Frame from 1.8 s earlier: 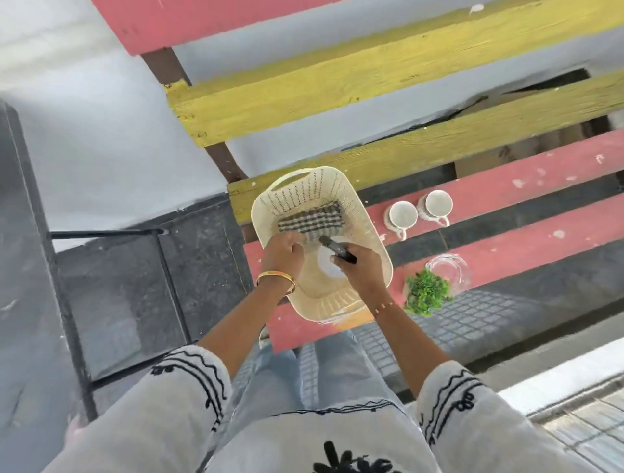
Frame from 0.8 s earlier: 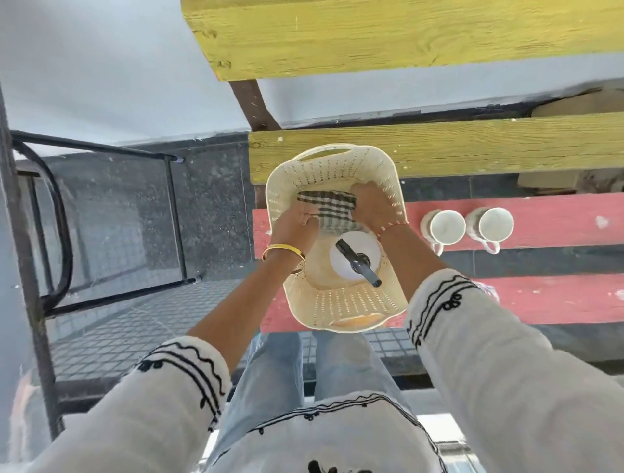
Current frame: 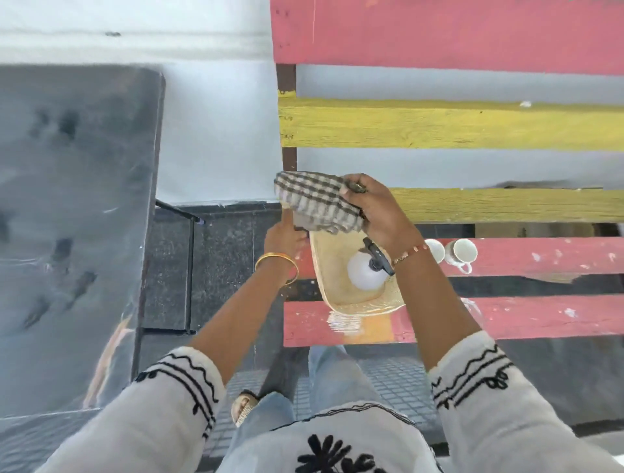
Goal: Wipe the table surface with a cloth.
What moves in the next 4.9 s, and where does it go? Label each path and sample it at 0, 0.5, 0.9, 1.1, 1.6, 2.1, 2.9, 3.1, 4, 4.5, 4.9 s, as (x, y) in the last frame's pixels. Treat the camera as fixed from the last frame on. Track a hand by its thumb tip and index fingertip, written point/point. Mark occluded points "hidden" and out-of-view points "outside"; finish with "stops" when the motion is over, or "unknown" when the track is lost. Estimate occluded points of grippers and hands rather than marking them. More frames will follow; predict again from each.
black and white checkered cloth: (317, 201) (41, 332) outside outside outside outside outside outside outside outside outside
left hand: (290, 209)/(298, 218) (8, 319)/(16, 314) outside outside outside outside outside outside outside outside outside
right hand: (340, 192)/(338, 181) (48, 322)/(51, 299) outside outside outside outside outside outside outside outside outside

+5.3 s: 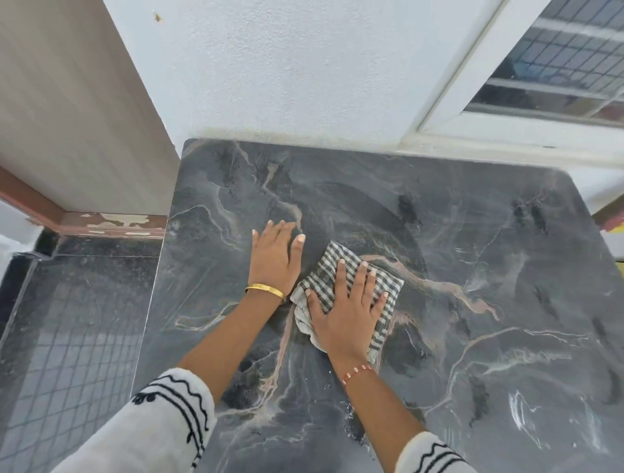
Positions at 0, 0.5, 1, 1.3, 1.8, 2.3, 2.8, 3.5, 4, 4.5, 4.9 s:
black and white checkered cloth: (347, 300) (341, 230) (328, 175) (260, 172) (201, 225) (202, 206) (199, 183) (200, 169) (247, 168) (357, 173) (430, 194)
left hand: (299, 234)/(292, 223) (277, 201)/(269, 188) (234, 171)/(223, 162) (188, 167)/(189, 162) (151, 187)/(148, 175) (143, 184)/(143, 175) (141, 184)/(146, 176) (150, 197)/(155, 186) (218, 200)/(209, 184) (351, 194)/(329, 180) (373, 210)/(353, 192)
right hand: (312, 290)/(344, 261) (307, 215)/(341, 202) (302, 158)/(328, 146) (231, 158)/(258, 140) (165, 241)/(163, 211) (165, 211)/(171, 180) (166, 187)/(173, 157) (166, 172)/(176, 140) (217, 170)/(228, 139) (333, 175)/(338, 147) (409, 182)/(431, 168)

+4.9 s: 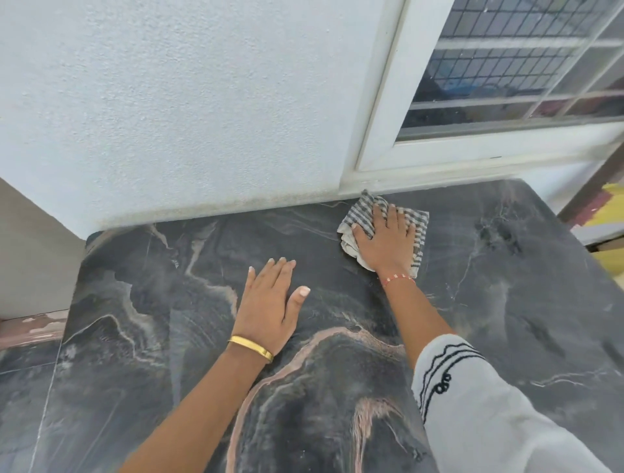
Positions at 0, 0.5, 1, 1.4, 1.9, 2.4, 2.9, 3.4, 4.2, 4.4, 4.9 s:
black and white checkered cloth: (385, 234) (329, 301) (386, 231) (446, 206) (442, 249) (489, 281) (492, 208) (521, 202) (582, 278) (547, 234) (519, 200)
left hand: (305, 288)/(291, 256) (290, 282)/(278, 254) (400, 247)/(360, 227) (452, 234)/(400, 222) (435, 238)/(401, 222) (505, 264)/(459, 237) (541, 231)/(471, 222) (589, 226)/(525, 210) (568, 259)/(536, 241) (571, 246)/(523, 229) (560, 231)/(512, 217)
right hand: (358, 226)/(379, 205) (294, 310)/(305, 267) (360, 236)/(364, 205) (425, 206)/(427, 181) (418, 251)/(417, 221) (467, 290)/(447, 251) (472, 210)/(474, 183) (501, 198)/(510, 177) (553, 272)/(557, 244) (518, 229)/(535, 205) (501, 198)/(511, 177)

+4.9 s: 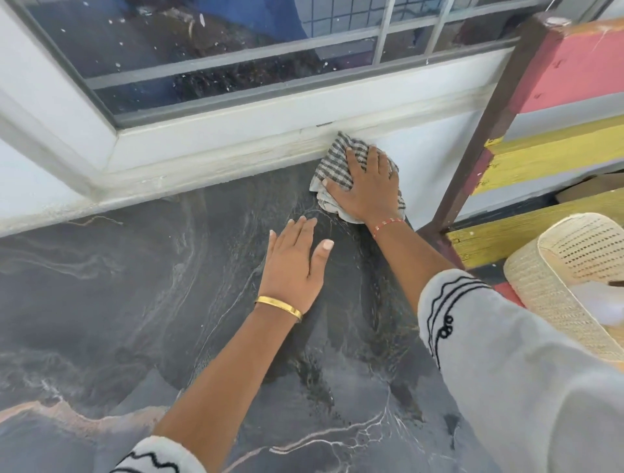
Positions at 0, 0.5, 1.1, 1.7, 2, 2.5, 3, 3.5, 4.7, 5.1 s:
black and white checkered cloth: (358, 180) (394, 277) (287, 343) (222, 464) (325, 451) (449, 369) outside outside outside outside
left hand: (325, 242)/(312, 215) (360, 332)/(347, 282) (161, 469)/(181, 365) outside/(206, 406) outside/(273, 414) outside/(433, 396) outside/(481, 441) outside outside outside
right hand: (328, 181)/(352, 149) (355, 279)/(381, 238) (231, 339)/(281, 297) outside/(191, 413) outside/(286, 389) (415, 375)/(439, 320) outside/(526, 447) outside outside outside

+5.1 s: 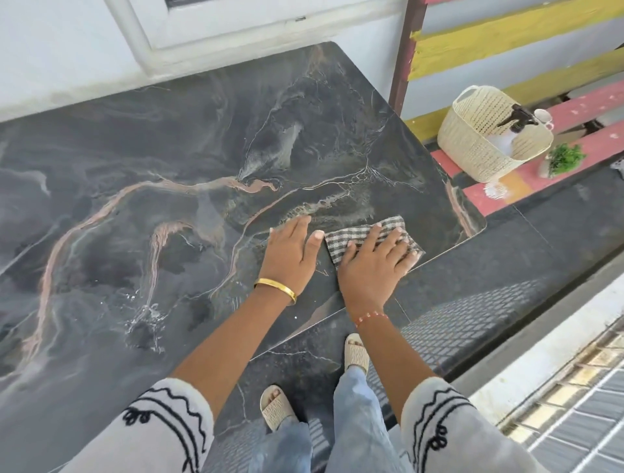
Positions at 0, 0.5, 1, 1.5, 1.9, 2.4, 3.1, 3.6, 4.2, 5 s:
black and white checkered cloth: (371, 251) (309, 227) (338, 271) (305, 275) (272, 235) (242, 202) (117, 223) (169, 258) (289, 276) (150, 374)
left hand: (319, 229)/(308, 213) (267, 214)/(262, 201) (282, 240)/(277, 224) (237, 227)/(237, 212) (218, 201)/(215, 191) (176, 172)/(175, 167) (23, 214)/(42, 199) (103, 232)/(119, 212) (209, 276)/(217, 245) (46, 350)/(84, 301)
right hand: (355, 247)/(378, 234) (282, 221)/(304, 192) (316, 268)/(340, 245) (282, 271)/(313, 250) (247, 234)/(270, 211) (221, 198)/(242, 176) (85, 225)/(103, 199) (136, 267)/(153, 240) (267, 274)/(285, 245) (120, 366)/(162, 332)

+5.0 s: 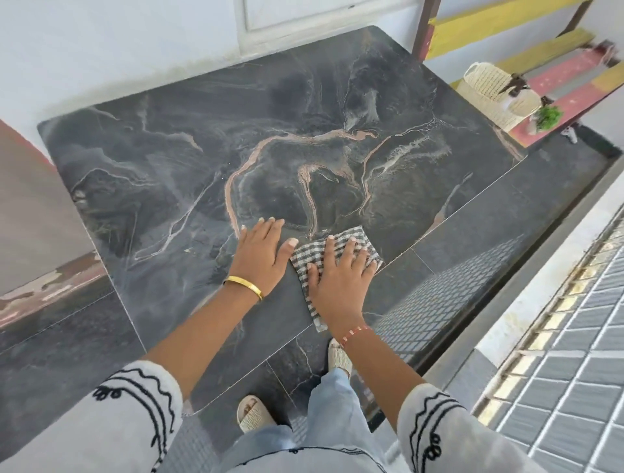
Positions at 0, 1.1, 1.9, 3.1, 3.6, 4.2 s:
black and white checkered cloth: (333, 270) (232, 213) (303, 292) (226, 300) (173, 219) (139, 293)
left hand: (292, 238)/(280, 217) (194, 214)/(184, 201) (227, 273)/(223, 251) (140, 282)/(141, 259) (65, 275)/(74, 259) (68, 276)/(72, 260)
right hand: (312, 265)/(332, 241) (213, 214)/(227, 186) (284, 291)/(308, 262) (199, 304)/(226, 276) (147, 214)/(172, 187) (113, 318)/(115, 289)

